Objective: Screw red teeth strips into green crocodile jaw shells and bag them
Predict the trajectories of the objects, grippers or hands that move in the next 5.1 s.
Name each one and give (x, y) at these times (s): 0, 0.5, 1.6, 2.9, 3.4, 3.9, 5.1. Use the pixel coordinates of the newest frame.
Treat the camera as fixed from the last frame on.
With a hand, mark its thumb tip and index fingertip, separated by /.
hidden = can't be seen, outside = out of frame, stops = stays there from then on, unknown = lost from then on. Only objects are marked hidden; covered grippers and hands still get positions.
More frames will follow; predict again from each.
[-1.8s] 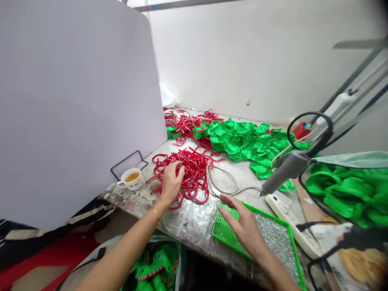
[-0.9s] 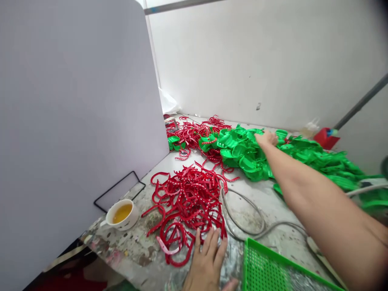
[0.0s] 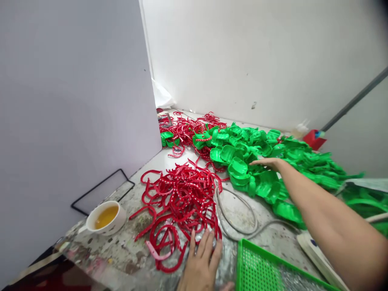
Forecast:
green crocodile jaw shell: hidden hidden hidden hidden (239, 178) (269, 213) hidden
heap of green jaw shells: (255, 163) (252, 172) (252, 168) (258, 173) stops
left hand: (228, 280)/(223, 243) (230, 290)/(223, 246) outside/(223, 246) (241, 189)/(234, 178) (247, 174)/(239, 170) (277, 228)/(260, 209) unknown

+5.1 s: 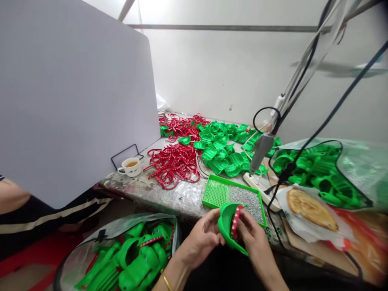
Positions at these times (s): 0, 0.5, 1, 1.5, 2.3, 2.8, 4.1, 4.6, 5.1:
green crocodile jaw shell: (229, 226) (228, 216) (222, 207) (223, 206) (222, 207) (220, 208) (214, 217) (219, 224) (218, 223)
red teeth strip: (235, 222) (234, 211) (227, 224) (228, 225) (228, 223) (224, 219) (215, 234) (219, 240) (218, 238)
gray electric screwdriver: (261, 152) (261, 152) (261, 152) (261, 152) (261, 152) (261, 152) (261, 152) (245, 144) (235, 154)
left hand: (223, 239)/(229, 209) (242, 239)/(233, 205) (214, 202)/(227, 199) (217, 206)/(228, 203) (216, 211)/(226, 204) (229, 223)/(226, 207) (208, 217)/(225, 217) (213, 223)/(229, 223) (211, 221)/(229, 220)
right hand: (234, 217)/(230, 210) (236, 210)/(232, 204) (233, 207)/(230, 201) (232, 209)/(231, 210) (232, 211)/(232, 214) (230, 213)/(231, 215) (232, 204)/(235, 193) (234, 150)/(237, 146) (224, 157)/(225, 157)

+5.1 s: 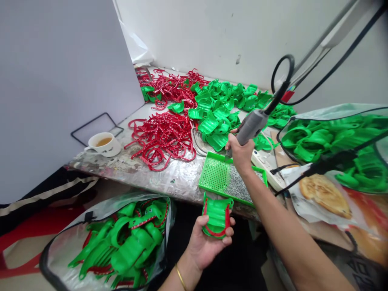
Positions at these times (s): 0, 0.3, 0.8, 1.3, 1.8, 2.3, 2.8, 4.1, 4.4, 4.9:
gray electric screwdriver: (247, 130) (239, 133) (237, 135) (237, 135) (247, 131) (269, 180) (266, 186) (241, 132) (237, 133) (237, 134)
left hand: (209, 216)/(229, 211) (206, 212)/(230, 211) (206, 211)/(229, 211) (206, 212)/(230, 211) (206, 212)/(230, 211) (208, 210)/(229, 210) (209, 211)/(229, 211) (204, 207)/(230, 212) stops
right hand: (230, 134)/(230, 133) (224, 137)/(225, 136) (223, 138)/(225, 138) (224, 138)/(225, 137) (229, 135)/(232, 134) (240, 180)/(243, 175) (238, 183)/(241, 181) (226, 136)/(227, 135) stops

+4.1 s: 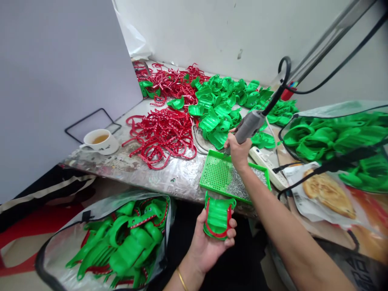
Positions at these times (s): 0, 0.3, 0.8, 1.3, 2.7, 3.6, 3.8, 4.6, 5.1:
gray electric screwdriver: (246, 129) (242, 131) (244, 131) (267, 135) (270, 154) (249, 162) (248, 164) (266, 130) (238, 134)
left hand: (206, 208)/(232, 212) (206, 208)/(232, 212) (205, 209)/(231, 212) (204, 209)/(232, 212) (205, 214)/(228, 214) (207, 212)/(223, 215) (205, 212)/(222, 215) (204, 209)/(228, 212) (204, 209)/(228, 211)
right hand: (228, 134)/(230, 132) (226, 135)/(227, 134) (226, 136)/(227, 134) (233, 145)/(234, 143) (224, 169)/(227, 165) (211, 176)/(213, 171) (208, 178)/(212, 175) (234, 141)/(236, 138) (221, 138)/(223, 136)

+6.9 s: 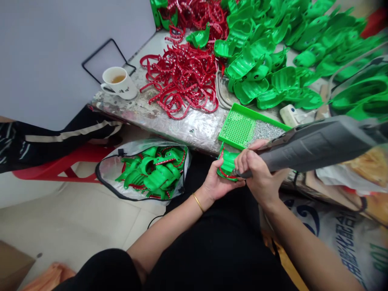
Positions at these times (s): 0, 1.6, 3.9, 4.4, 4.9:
green crocodile jaw shell: (229, 164) (124, 159) hidden hidden hidden
red teeth strip: (227, 175) (119, 162) hidden hidden hidden
gray electric screwdriver: (306, 149) outside stops
clear bag of assembled jaws: (145, 171) (145, 171) (129, 186) (137, 182) (143, 175)
left hand: (223, 159)/(237, 163) (120, 165)/(116, 154) (49, 163)/(61, 161) unknown
right hand: (246, 153)/(251, 149) (194, 175)/(196, 170) (180, 183)/(189, 193) (182, 181)/(187, 189) (187, 176)/(188, 183)

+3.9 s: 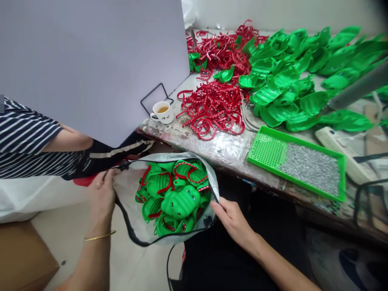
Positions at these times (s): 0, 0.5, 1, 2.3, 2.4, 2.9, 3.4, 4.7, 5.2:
clear bag of assembled jaws: (167, 199) (173, 195) (175, 189) (168, 182) stops
green crocodile jaw shell: hidden hidden hidden hidden hidden (279, 93) (283, 138) (218, 150) (245, 143)
red teeth strip: hidden hidden hidden hidden hidden hidden hidden (239, 128) (259, 139)
right hand: (212, 202)/(220, 214) (211, 200)/(215, 209) (215, 196)/(215, 203) (242, 207)/(239, 212) (248, 206)/(245, 210) (258, 199)/(255, 204) (293, 145)/(290, 138) (243, 140)/(242, 142) (254, 160)/(247, 160)

